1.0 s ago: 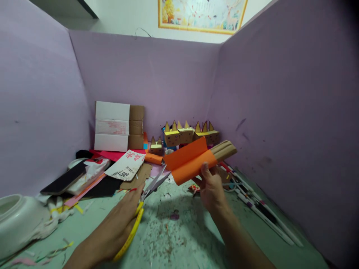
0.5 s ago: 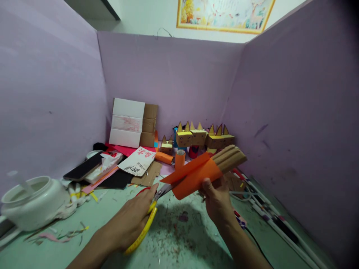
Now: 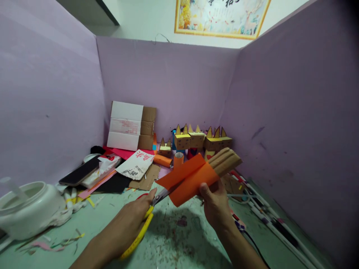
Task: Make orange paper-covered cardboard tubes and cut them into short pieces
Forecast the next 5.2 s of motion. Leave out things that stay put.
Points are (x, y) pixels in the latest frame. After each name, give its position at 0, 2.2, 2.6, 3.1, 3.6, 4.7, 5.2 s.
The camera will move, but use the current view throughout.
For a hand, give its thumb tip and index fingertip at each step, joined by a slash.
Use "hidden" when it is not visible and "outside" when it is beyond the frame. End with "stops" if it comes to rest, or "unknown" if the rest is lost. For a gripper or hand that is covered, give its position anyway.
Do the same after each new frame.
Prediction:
red and yellow handled scissors: (151, 204) (151, 210) (151, 208) (153, 208) (152, 209) (135, 198) (122, 193)
long cardboard tube covered in orange paper: (203, 178) (193, 186) (188, 188) (187, 189) (184, 193) (187, 188) (187, 190)
left hand: (155, 211)/(164, 193) (153, 217)/(160, 214) (152, 216)/(162, 212) (154, 218)/(160, 222) (153, 216)/(158, 225) (131, 198)/(134, 193) (126, 188)/(126, 184)
right hand: (202, 184)/(203, 168) (191, 192)/(189, 176) (187, 196)/(185, 177) (186, 197)/(184, 175) (182, 200)/(180, 178) (188, 190)/(187, 179) (189, 193)/(187, 175)

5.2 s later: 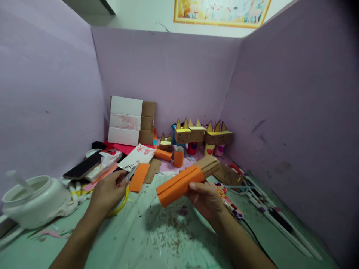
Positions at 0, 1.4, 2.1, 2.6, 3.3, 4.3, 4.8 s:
red and yellow handled scissors: (125, 185) (116, 193) stops
long cardboard tube covered in orange paper: (187, 182) (185, 213) (177, 230) (172, 230) (184, 186) (178, 188) (182, 184)
orange paper offcut: (139, 177) (139, 177) (139, 177) (139, 177) (140, 174) (175, 211) (181, 210)
left hand: (129, 180)/(129, 178) (154, 209)/(165, 210) (162, 192)/(162, 178) (163, 187)/(162, 176) (142, 189)/(141, 183) (168, 195)/(160, 207) (173, 201)/(172, 187)
right hand: (190, 185)/(187, 168) (186, 196)/(182, 193) (167, 218)/(160, 211) (166, 222)/(157, 217) (184, 182)/(181, 182) (184, 201)/(177, 181) (179, 202)/(178, 176)

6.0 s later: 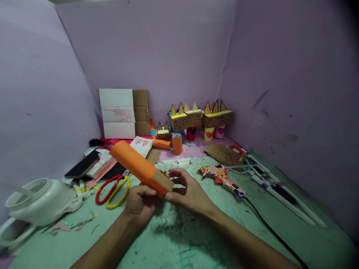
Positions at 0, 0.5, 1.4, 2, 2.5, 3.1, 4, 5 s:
long cardboard tube covered in orange paper: (141, 169) (145, 173) (163, 176) (155, 206) (152, 200) (159, 201) (175, 194) (183, 207)
orange paper offcut: (160, 190) (167, 185) (185, 182) (187, 184) (184, 172) stops
left hand: (154, 193)/(161, 176) (158, 191)/(158, 167) (135, 169)/(121, 154) (167, 193)/(170, 168) (153, 178)/(164, 180) (170, 188)/(167, 164) (180, 200)/(173, 167) (180, 183)/(181, 173)
right hand: (163, 197)/(169, 173) (169, 188)/(172, 173) (181, 181)/(183, 164) (195, 162)/(196, 150) unknown

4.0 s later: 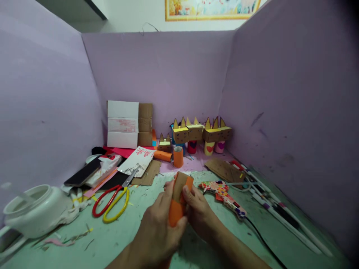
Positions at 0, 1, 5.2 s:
long cardboard tube covered in orange paper: (176, 209) (183, 225) hidden
left hand: (180, 217)/(175, 180) (181, 198)/(182, 187) (108, 174)/(112, 166)
right hand: (184, 186)/(174, 182) (182, 195)/(179, 191) unknown

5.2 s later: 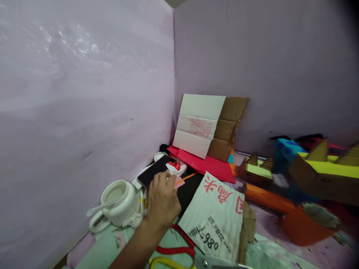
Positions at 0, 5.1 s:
left hand: (173, 189)/(179, 180) (303, 211)/(321, 231)

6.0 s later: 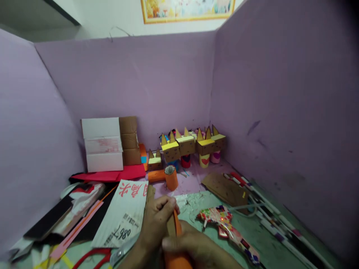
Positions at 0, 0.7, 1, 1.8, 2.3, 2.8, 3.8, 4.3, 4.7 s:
long cardboard tube covered in orange paper: (176, 243) (177, 255) (181, 237) (187, 230) (186, 236) (177, 216) (170, 219) (173, 217) (168, 228)
orange paper offcut: (177, 221) (177, 218) (187, 192) (199, 200) (194, 212) (173, 204) (164, 198) (167, 195) (161, 194)
left hand: (179, 198)/(179, 213) (173, 199)/(177, 190) (181, 238)/(173, 203) (197, 265)/(189, 233) (182, 231)/(167, 202) (180, 209)/(176, 192) (167, 196)/(169, 192) (168, 196)/(171, 195) (166, 196)/(165, 198)
right hand: (166, 241)/(157, 233) (167, 239)/(161, 231) (187, 197)/(183, 197) (181, 206)/(181, 207) (171, 222)/(172, 209) (165, 237)/(174, 200) (167, 247)/(166, 221) unknown

